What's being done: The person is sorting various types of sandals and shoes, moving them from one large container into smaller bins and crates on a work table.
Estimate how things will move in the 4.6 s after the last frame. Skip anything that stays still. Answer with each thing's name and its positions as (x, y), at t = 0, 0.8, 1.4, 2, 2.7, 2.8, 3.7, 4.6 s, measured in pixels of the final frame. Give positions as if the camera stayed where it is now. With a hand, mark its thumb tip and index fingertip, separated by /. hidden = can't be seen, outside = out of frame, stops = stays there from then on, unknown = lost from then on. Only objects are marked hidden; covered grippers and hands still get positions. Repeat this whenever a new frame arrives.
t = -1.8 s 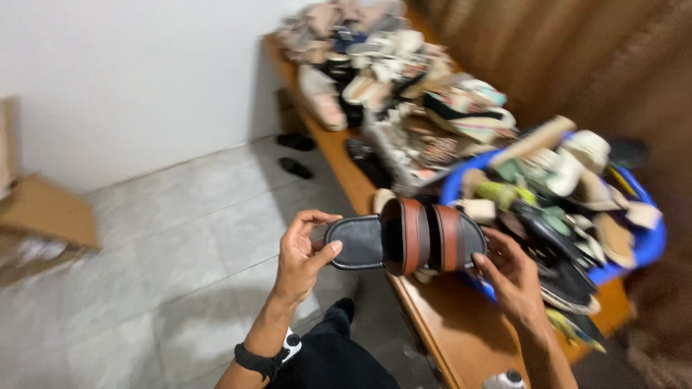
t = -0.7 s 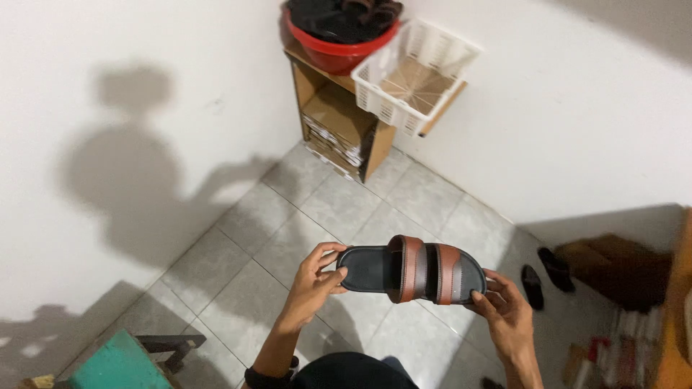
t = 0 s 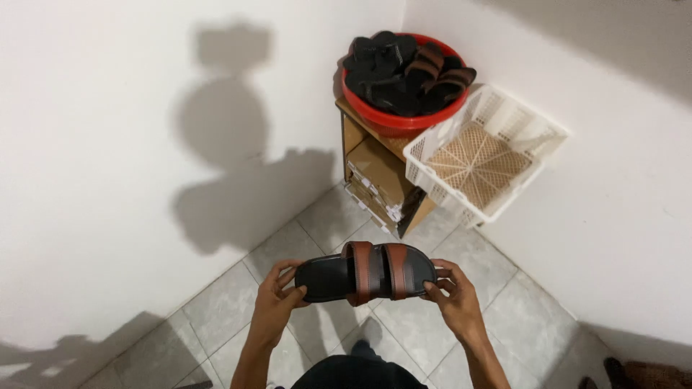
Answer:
black slide sandal with two brown straps: (365, 274) (364, 102) (376, 15) (409, 22) (414, 39) (413, 37) (406, 27) (406, 27)
left hand: (305, 288)/(301, 264) (320, 102)/(317, 84) (339, 15)/outside (381, 25)/(382, 14) (388, 37)/(392, 38) (388, 37)/(392, 35) (386, 42)/(387, 32) (356, 49)/(360, 45)
right hand: (425, 284)/(429, 262) (406, 119)/(414, 104) (410, 33)/(422, 20) (425, 35)/(439, 26) (429, 43)/(442, 41) (427, 42)/(439, 43) (420, 42)/(424, 25) (388, 72)/(404, 62)

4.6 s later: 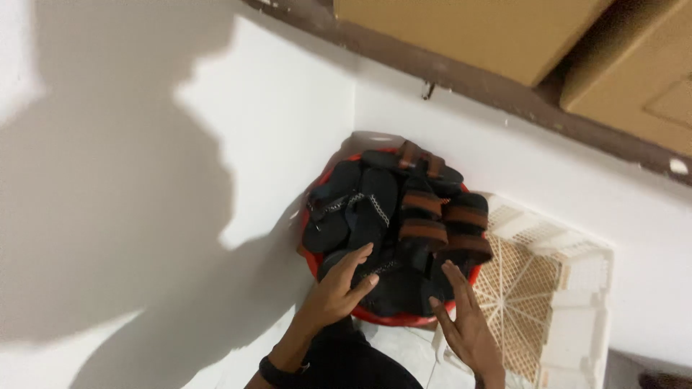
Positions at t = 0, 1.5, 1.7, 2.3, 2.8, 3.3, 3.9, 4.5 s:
left hand: (375, 279)/(368, 245) outside unknown
right hand: (434, 299)/(449, 265) outside unknown

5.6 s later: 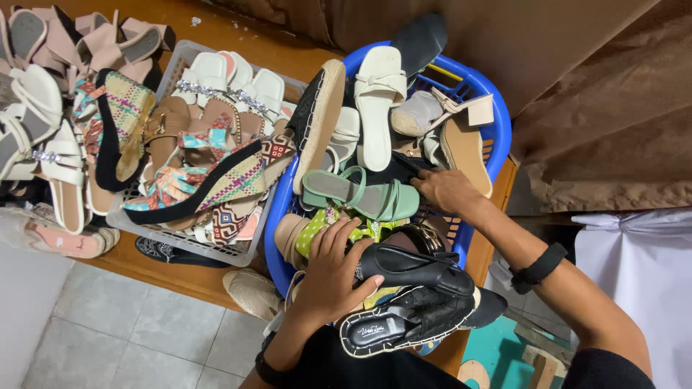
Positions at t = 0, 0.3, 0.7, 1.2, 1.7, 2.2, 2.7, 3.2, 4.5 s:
black flip-flop with patterned strap: (394, 171) (392, 176) (383, 188) (382, 195) (399, 195) (365, 297) outside outside outside
left hand: (381, 281)/(368, 238) (377, 271)/(365, 233) (370, 262)/(360, 231) (377, 278)/(363, 236) (349, 270)/(327, 235) (289, 371)/(289, 320) outside outside outside
right hand: (424, 192)/(414, 182) (428, 201)/(420, 195) (433, 229)/(421, 213) (419, 220)/(412, 199) (454, 236)/(449, 216) (416, 362)/(406, 357) (409, 388)/(405, 343) outside outside

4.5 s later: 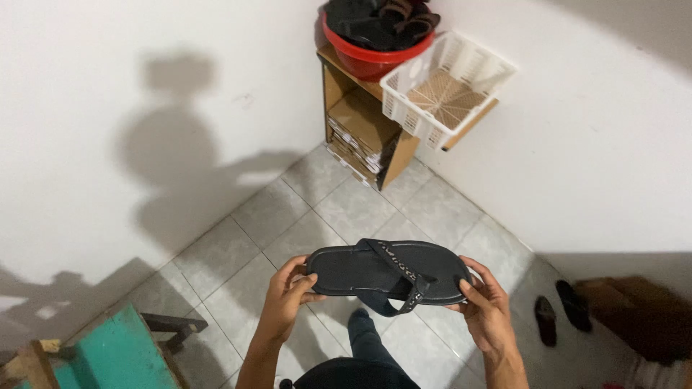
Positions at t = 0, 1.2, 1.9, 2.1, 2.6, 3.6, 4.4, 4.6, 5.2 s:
black flip-flop with patterned strap: (387, 273) (349, 116) (375, 54) (380, 47) (384, 42) (381, 53) (376, 61) stops
left hand: (313, 275)/(318, 260) (288, 40)/(288, 36) outside outside outside outside outside outside (321, 39)/(339, 47)
right hand: (460, 283)/(458, 262) (372, 39)/(375, 30) outside outside outside outside outside outside (324, 38)/(347, 47)

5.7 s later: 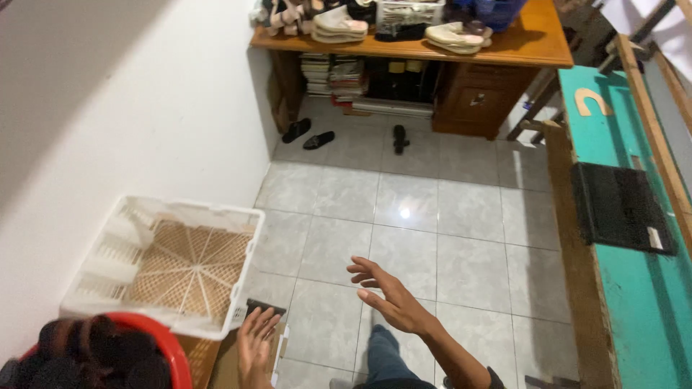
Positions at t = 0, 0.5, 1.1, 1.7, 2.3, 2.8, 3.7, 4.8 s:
left hand: (265, 337)/(255, 310) (425, 183)/(410, 171) (486, 75)/(472, 69) (450, 12)/(440, 10) outside outside outside outside
right hand: (359, 290)/(351, 258) (500, 178)/(493, 159) (536, 99)/(537, 85) (507, 32)/(510, 23) outside outside outside outside

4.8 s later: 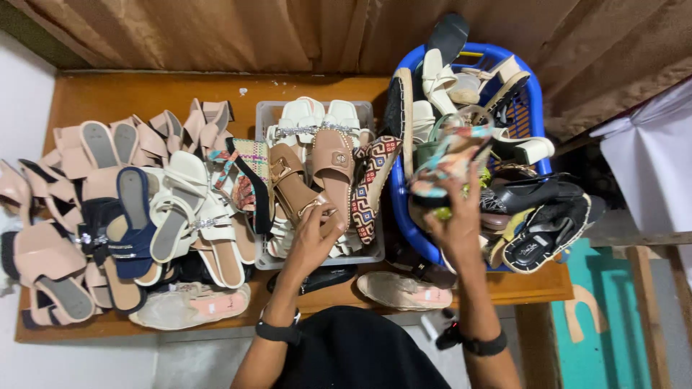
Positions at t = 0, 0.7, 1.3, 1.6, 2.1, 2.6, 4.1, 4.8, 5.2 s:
floral wedge sandal with woven heel: (452, 159) (471, 143) (471, 143) (471, 143) (471, 143) (471, 143) hidden hidden hidden
geometric-patterned wedge sandal: (370, 186) (370, 186) (385, 172) (489, 141) (498, 171) (463, 183) hidden hidden hidden
floral wedge sandal with woven heel: (248, 182) (248, 182) (248, 182) (248, 182) (248, 182) (248, 183) (51, 322) (5, 294) (38, 280)
tan sandal with gold buckle: (295, 189) (307, 190) (306, 190) (302, 190) (306, 194) (295, 195) (213, 249) (61, 257) (84, 243)
left hand: (342, 225)/(332, 207) (336, 228)/(327, 209) (334, 228)/(325, 207) (338, 228)/(327, 207) (319, 236)/(305, 215) (266, 233)/(218, 208) (79, 383)/outside (22, 338)/outside (49, 335)/(20, 315)
right hand: (427, 215)/(436, 180) (383, 212)/(403, 179) (368, 222)/(380, 197) (442, 192)/(463, 170) (454, 185)/(478, 171) (289, 251)/(283, 204) (215, 347)/(214, 313) (18, 348)/outside (41, 324)/(10, 292)

